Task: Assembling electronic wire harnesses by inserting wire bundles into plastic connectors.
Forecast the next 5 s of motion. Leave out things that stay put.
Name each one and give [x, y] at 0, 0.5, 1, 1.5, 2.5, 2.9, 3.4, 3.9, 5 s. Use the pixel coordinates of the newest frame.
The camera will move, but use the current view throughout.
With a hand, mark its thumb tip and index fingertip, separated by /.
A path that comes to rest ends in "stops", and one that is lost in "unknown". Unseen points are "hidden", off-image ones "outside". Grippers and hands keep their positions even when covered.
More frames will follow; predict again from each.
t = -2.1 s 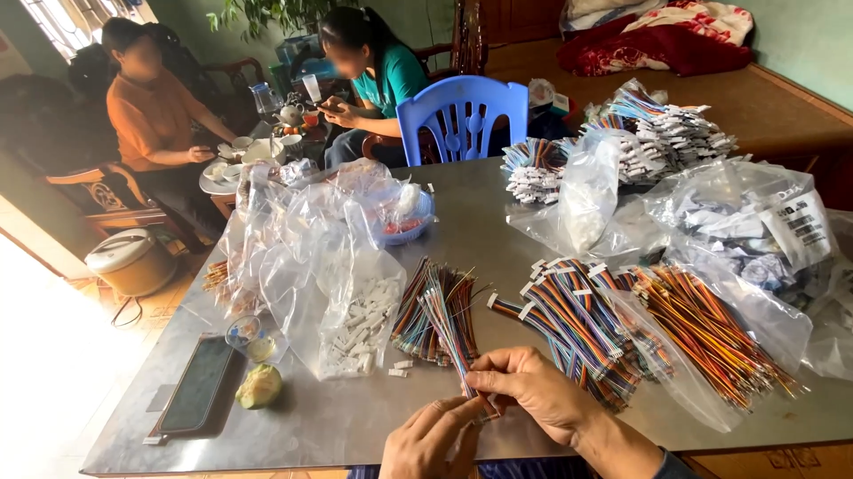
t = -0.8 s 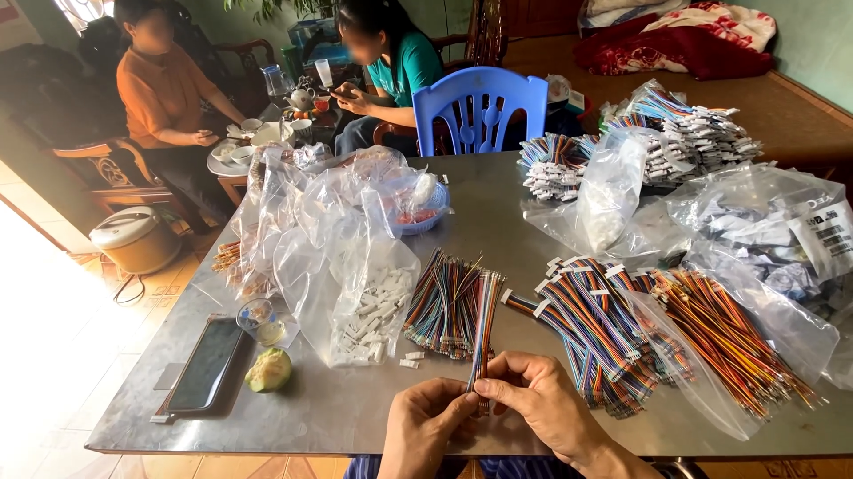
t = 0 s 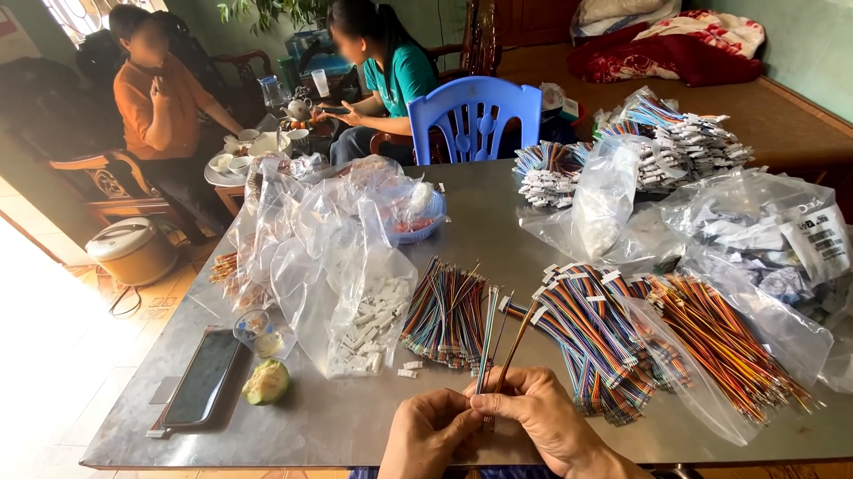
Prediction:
multicolored ribbon wire bundle: [490, 357] [499, 367] [526, 400] [505, 448] [531, 430] [508, 442] [524, 436] [549, 419] [497, 387]
small white plastic connector: [407, 373] [407, 373] [407, 373] [407, 373] [407, 373] [407, 373] [407, 373] hidden [467, 376]
left hand: [482, 410]/[481, 417] [491, 421]/[489, 430] [506, 440]/[499, 425] [474, 401]/[468, 406] [462, 393]/[463, 389] [475, 397]/[470, 404] [473, 394]/[469, 395] [413, 383]/[401, 386] [462, 376]/[468, 364]
right hand: [471, 401]/[471, 398] [479, 384]/[479, 382] [510, 355]/[516, 356] [462, 413]/[486, 425] [481, 392]/[491, 401] [464, 409]/[488, 423] [478, 400]/[482, 410] [494, 378]/[501, 391] [480, 390]/[479, 397]

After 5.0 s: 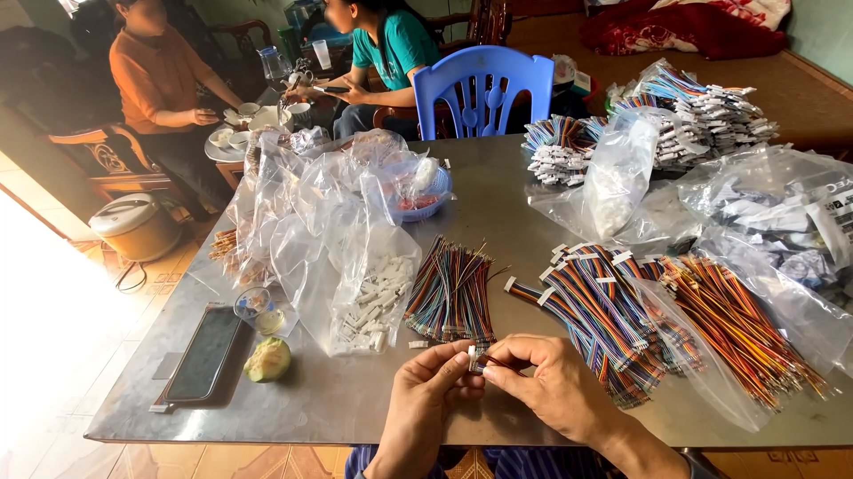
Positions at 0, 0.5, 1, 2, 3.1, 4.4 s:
multicolored ribbon wire bundle: [504, 369] [506, 369] [504, 365] [500, 372] [501, 367] [521, 387]
small white plastic connector: [473, 357] [474, 357] [479, 363] [477, 366] [484, 348] [504, 321]
left hand: [467, 356]/[473, 344] [468, 357]/[476, 347] [472, 369]/[479, 350] [470, 370]/[476, 355] [472, 363]/[477, 362] [538, 448]/[515, 426]
right hand: [486, 371]/[484, 378] [488, 372]/[488, 377] [492, 372]/[512, 392] [486, 375]/[484, 387] [490, 359]/[486, 371] [519, 350]/[520, 354]

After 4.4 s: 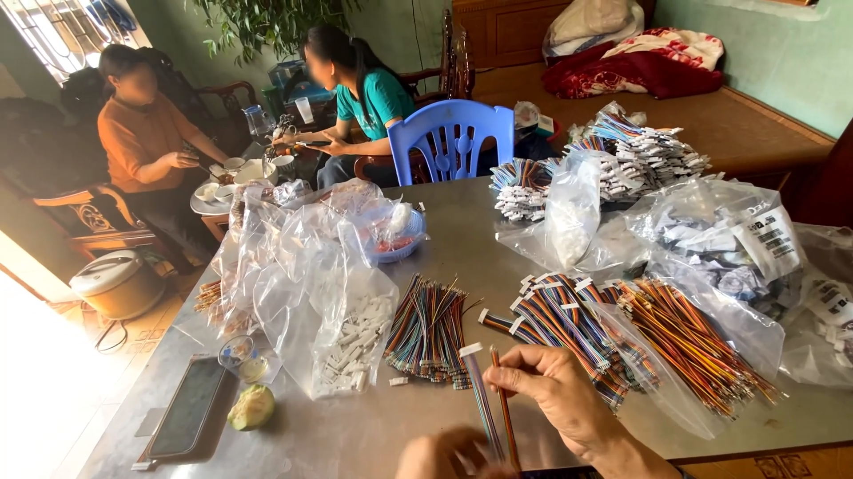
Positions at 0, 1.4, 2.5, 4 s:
multicolored ribbon wire bundle: [494, 412] [481, 463] [486, 443] [495, 446]
small white plastic connector: [471, 350] hidden hidden [453, 402]
left hand: [515, 472]/[494, 453] [460, 406]/[454, 410] [462, 409]/[455, 419] [447, 399]/[452, 391]
right hand: [488, 376]/[490, 380] [453, 421]/[469, 433] [467, 414]/[468, 426] [468, 404]/[466, 415]

